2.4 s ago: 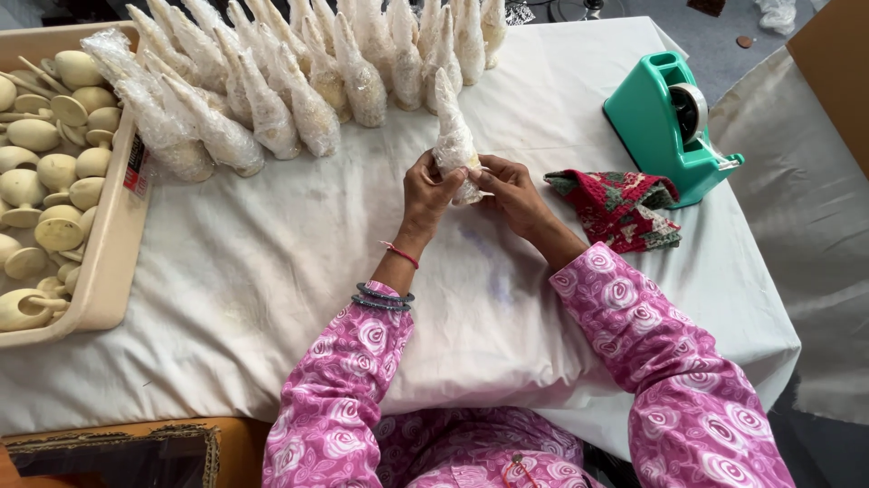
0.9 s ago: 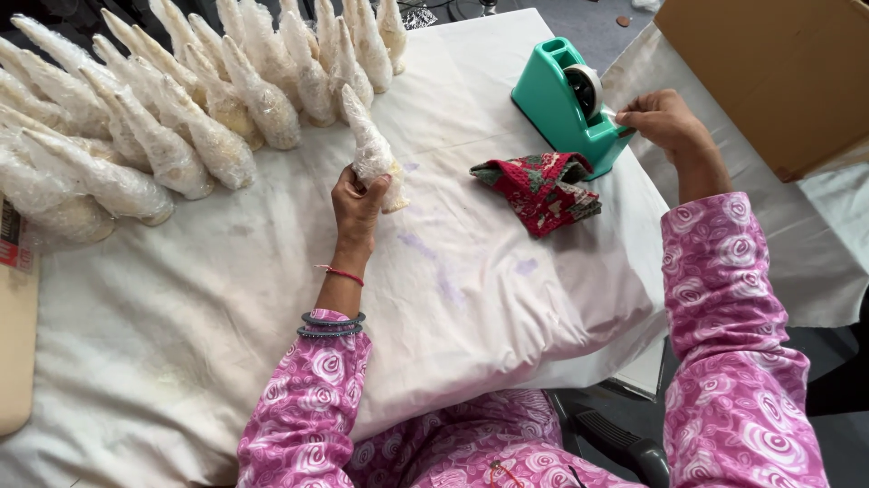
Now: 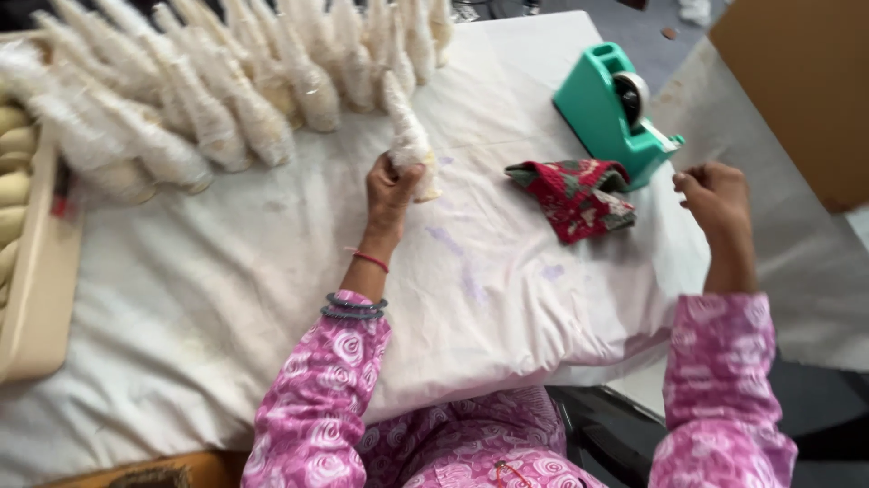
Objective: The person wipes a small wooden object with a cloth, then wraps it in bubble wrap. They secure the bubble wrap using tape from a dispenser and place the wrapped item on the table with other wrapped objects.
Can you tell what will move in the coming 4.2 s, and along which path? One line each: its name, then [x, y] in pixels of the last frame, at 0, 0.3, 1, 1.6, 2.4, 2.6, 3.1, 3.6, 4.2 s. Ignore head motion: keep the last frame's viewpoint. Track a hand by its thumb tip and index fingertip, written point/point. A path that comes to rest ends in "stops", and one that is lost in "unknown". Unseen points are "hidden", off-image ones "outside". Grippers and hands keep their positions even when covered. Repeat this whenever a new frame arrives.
bubble-wrapped wooden object: [409, 141] [414, 141] [426, 142] [430, 144] [434, 147] [442, 146] [446, 145] [445, 150] [442, 144]
strip of clear tape: [676, 178] [611, 175] [443, 167] [450, 167] hidden hidden hidden hidden hidden
left hand: [420, 164]/[413, 152] [427, 164]/[418, 148] [436, 166]/[432, 150] [437, 170]/[440, 152] [450, 175]/[430, 144] [459, 178]/[424, 140] [457, 181]/[429, 130] [408, 149]/[417, 128] [429, 152]/[433, 123]
right hand: [675, 172]/[675, 171] [550, 192]/[547, 184] [446, 168]/[454, 166] [453, 171]/[457, 165] [458, 150]/[461, 132] [443, 167]/[452, 131] [440, 174]/[449, 139] [452, 174]/[444, 144] [441, 174]/[440, 141]

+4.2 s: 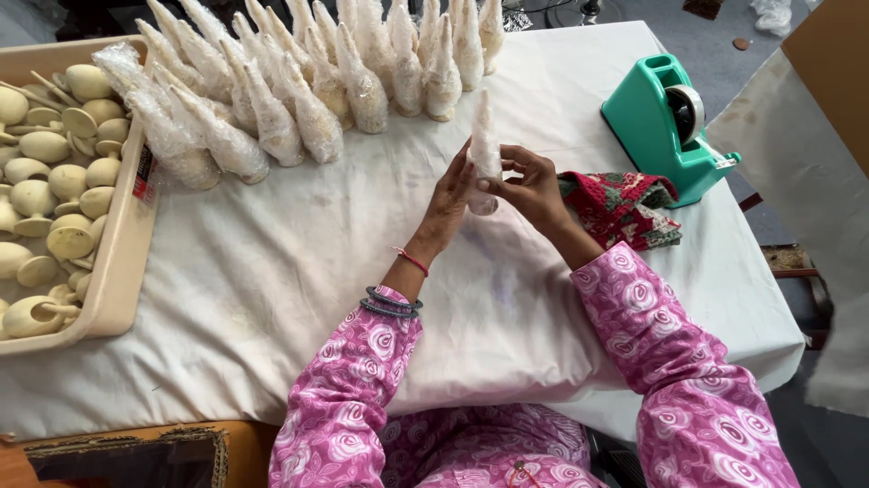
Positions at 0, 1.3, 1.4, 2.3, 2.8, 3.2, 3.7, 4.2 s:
bubble-wrapped wooden object: [483, 156] [474, 164] [476, 169] [494, 158] [481, 126] [366, 123] stops
left hand: [470, 164]/[476, 135] [460, 174]/[465, 147] [460, 176]/[461, 149] [457, 208]/[453, 195] [454, 232]/[452, 213] [454, 242]/[456, 222] stops
right hand: [481, 186]/[482, 153] [508, 167]/[497, 143] [493, 190]/[486, 153] [487, 179]/[500, 145] [473, 151]/[489, 120] [367, 152]/[372, 116] [363, 156]/[373, 115] [362, 158]/[372, 121]

